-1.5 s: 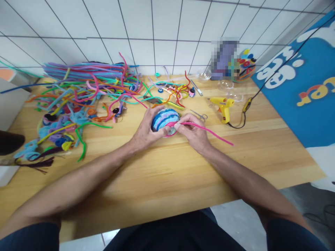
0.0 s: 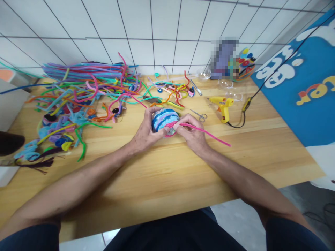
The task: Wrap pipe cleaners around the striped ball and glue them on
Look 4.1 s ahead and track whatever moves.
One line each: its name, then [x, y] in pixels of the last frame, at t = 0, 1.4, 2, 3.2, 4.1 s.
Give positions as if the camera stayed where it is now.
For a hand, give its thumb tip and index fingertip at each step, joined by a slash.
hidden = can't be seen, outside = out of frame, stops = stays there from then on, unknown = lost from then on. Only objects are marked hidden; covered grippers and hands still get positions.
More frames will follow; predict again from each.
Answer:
pink pipe cleaner: [191, 125] [183, 121] [175, 124] stops
left hand: [172, 130]/[161, 110] [170, 127]/[157, 110] [168, 127]/[156, 110] [165, 126]/[156, 109] [166, 131]/[158, 106]
right hand: [172, 125]/[177, 128] [173, 134]/[179, 140] [177, 125]/[169, 127] [179, 125]/[167, 126] [179, 125]/[169, 124]

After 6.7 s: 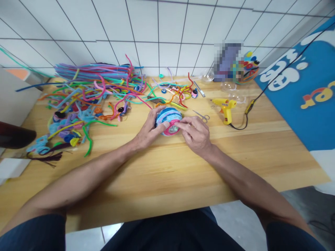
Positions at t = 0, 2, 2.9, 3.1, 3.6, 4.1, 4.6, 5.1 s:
pink pipe cleaner: [177, 123] [188, 126] [182, 126] [182, 124] [182, 125] [181, 127] [181, 129] [180, 132]
yellow hot glue gun: [225, 107] [224, 105] [198, 129] [200, 124] [198, 128] [201, 126] [201, 127] [201, 132]
left hand: [168, 125]/[165, 108] [175, 134]/[163, 108] [175, 131]/[164, 105] [174, 132]/[164, 105] [173, 132]/[163, 105] [173, 133]/[161, 107] stops
right hand: [183, 125]/[171, 125] [219, 110]/[221, 110] [192, 139]/[196, 135] [193, 134]/[195, 131] [192, 136]/[191, 131] [194, 135]/[194, 132] [197, 134]/[195, 131] [194, 139]/[192, 133]

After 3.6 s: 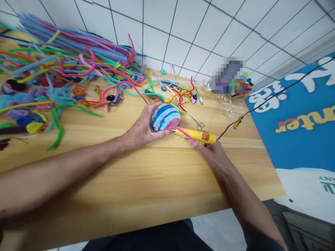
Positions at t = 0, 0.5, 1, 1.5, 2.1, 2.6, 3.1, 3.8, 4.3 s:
pink pipe cleaner: [179, 129] [177, 131] [178, 133] [176, 136] stops

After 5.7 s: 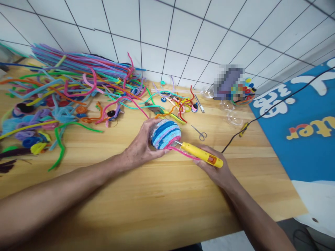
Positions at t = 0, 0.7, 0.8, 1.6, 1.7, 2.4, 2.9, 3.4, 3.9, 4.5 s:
yellow hot glue gun: [202, 155] [200, 156] [202, 154] [203, 153] [204, 153] [200, 157] [198, 159] [195, 157] stops

